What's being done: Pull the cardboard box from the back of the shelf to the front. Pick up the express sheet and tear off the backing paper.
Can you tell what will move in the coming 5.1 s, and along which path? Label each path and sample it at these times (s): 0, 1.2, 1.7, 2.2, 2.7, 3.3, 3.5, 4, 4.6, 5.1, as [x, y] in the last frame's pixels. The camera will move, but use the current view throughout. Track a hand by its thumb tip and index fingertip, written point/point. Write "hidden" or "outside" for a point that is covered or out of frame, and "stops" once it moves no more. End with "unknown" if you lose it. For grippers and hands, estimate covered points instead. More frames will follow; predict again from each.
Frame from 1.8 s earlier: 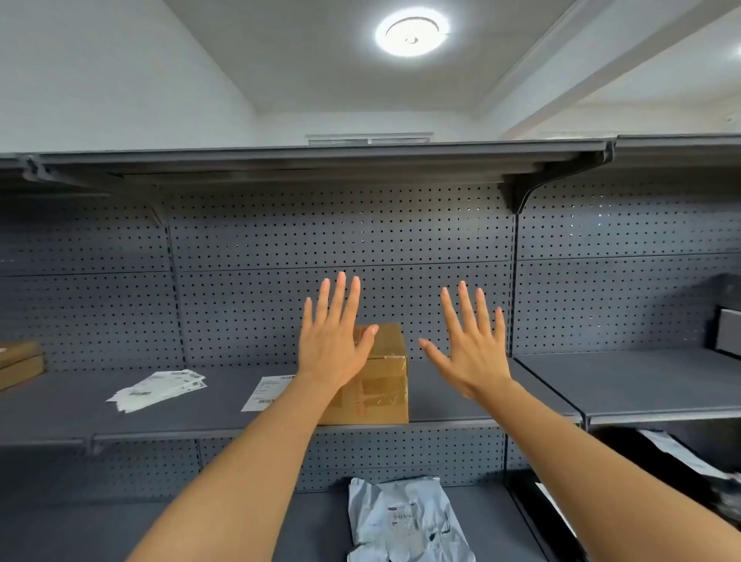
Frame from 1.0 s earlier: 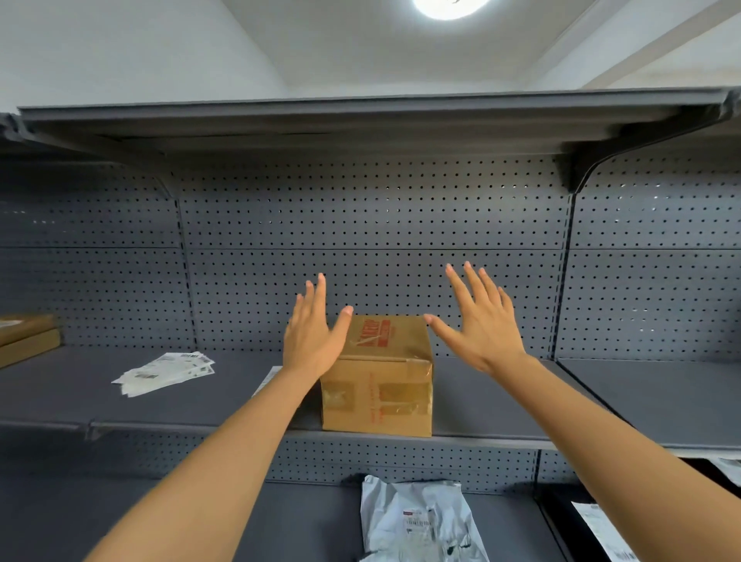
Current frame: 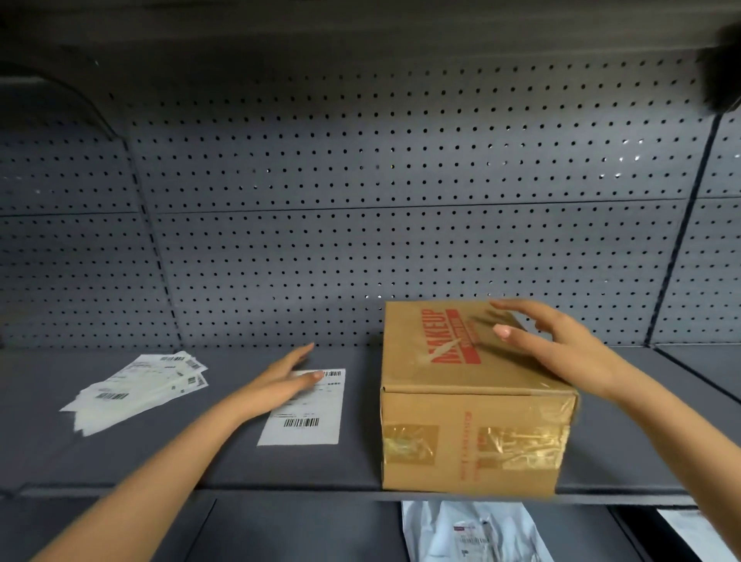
white printed shipping label: [306, 407] [315, 394] [344, 290] [442, 317] [442, 332] [436, 341] [433, 344] [440, 350] [477, 312] [451, 307]
left hand: [324, 373]/[317, 342] [298, 365]/[297, 346] [320, 250]/[329, 235] [429, 258]/[443, 243] [431, 272]/[445, 258] [429, 282]/[445, 272] [430, 284]/[444, 274] [481, 283]/[452, 295] [495, 276]/[472, 311] [435, 268]/[439, 293]
right hand: [493, 327]/[482, 299] [508, 332]/[488, 294] [506, 285]/[492, 265] [521, 236]/[503, 242] [512, 256]/[507, 267] [505, 267]/[503, 279] [504, 273]/[502, 285] [489, 266]/[483, 278] [477, 283]/[477, 297] [496, 270]/[471, 275]

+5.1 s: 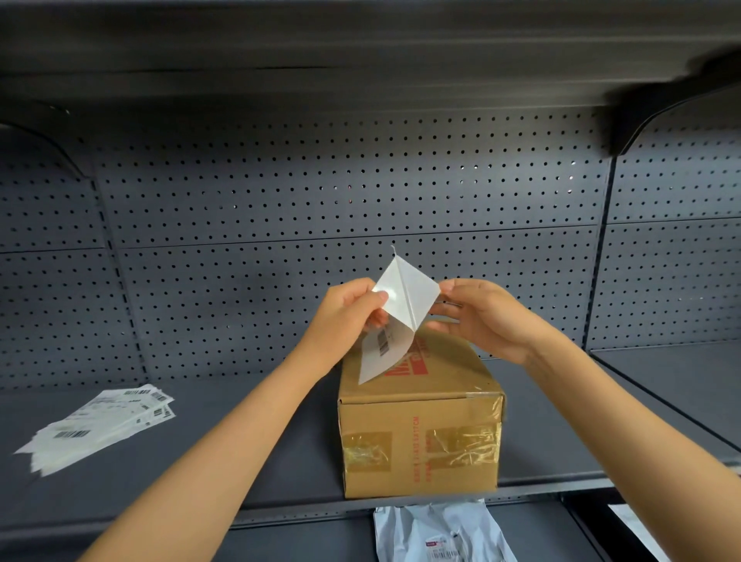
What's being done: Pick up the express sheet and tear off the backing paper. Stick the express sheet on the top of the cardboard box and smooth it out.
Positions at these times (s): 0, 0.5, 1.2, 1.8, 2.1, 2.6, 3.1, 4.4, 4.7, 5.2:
white printed shipping label: [388, 324] [366, 300] [346, 319] [350, 317] [355, 309] [391, 319] [404, 324] [417, 312] [417, 314] [408, 337]
translucent white backing paper: [419, 292] [434, 301] [553, 364] [539, 391] [523, 378] stops
left hand: [381, 292]/[384, 314] [325, 303]/[326, 323] [310, 298]/[316, 309] [314, 289]/[321, 302] [327, 277]/[336, 291] [367, 266]/[372, 284] [379, 251]/[397, 279] [379, 304]/[384, 323] [376, 304]/[385, 323] [376, 325]/[363, 350]
right hand: [434, 292]/[414, 297] [484, 294]/[463, 295] [556, 340]/[570, 343] [567, 358]/[561, 363] [533, 308]/[529, 315] [412, 284]/[414, 278] [400, 292]/[405, 288] [439, 298]/[437, 300] [448, 306]/[441, 309] [429, 325]/[441, 308]

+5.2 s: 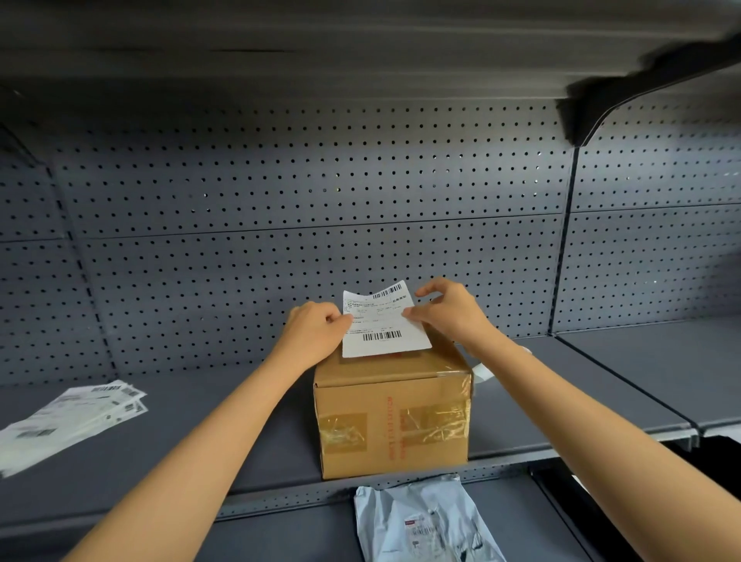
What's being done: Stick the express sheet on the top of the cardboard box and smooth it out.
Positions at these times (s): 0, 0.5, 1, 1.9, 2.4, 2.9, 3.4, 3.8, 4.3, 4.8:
white printed shipping label: [382, 322] [382, 332] [380, 336] [382, 337] [382, 339] [383, 339] [382, 337] [377, 333] [380, 333] [392, 336]
left hand: [351, 311]/[338, 335] [352, 322]/[339, 339] [354, 331]/[336, 343] [342, 329]/[366, 327] [338, 320]/[355, 316] [345, 318]/[356, 315] [343, 333]/[362, 331] [359, 343]/[386, 340] [371, 353]/[396, 346] [324, 345]/[351, 339]
right hand: [402, 310]/[414, 293] [400, 324]/[409, 305] [399, 325]/[408, 316] [412, 316]/[394, 324] [408, 315]/[395, 317] [400, 313]/[392, 314] [403, 326]/[395, 335] [390, 344]/[377, 351] [400, 358]/[383, 357] [476, 347]/[454, 341]

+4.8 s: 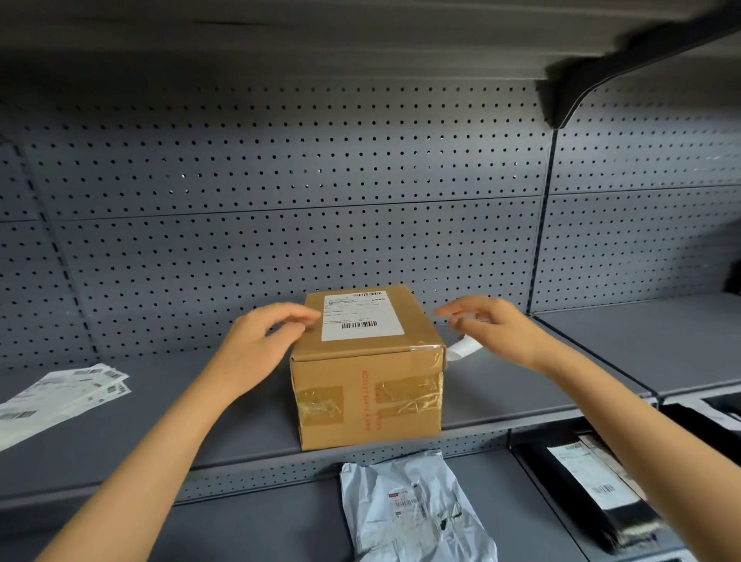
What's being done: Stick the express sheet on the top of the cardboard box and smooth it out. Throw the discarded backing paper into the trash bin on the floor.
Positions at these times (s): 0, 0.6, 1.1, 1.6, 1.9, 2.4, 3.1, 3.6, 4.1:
translucent white backing paper: [465, 346] [474, 340] [488, 324] [720, 277] outside outside outside outside outside
left hand: [302, 321]/[328, 314] [417, 270]/[437, 259] [445, 266]/[463, 257] [591, 256]/[610, 239] outside outside outside outside outside
right hand: [450, 321]/[429, 317] [484, 351]/[468, 346] [480, 334]/[472, 338] [629, 284]/[619, 278] outside outside outside outside outside

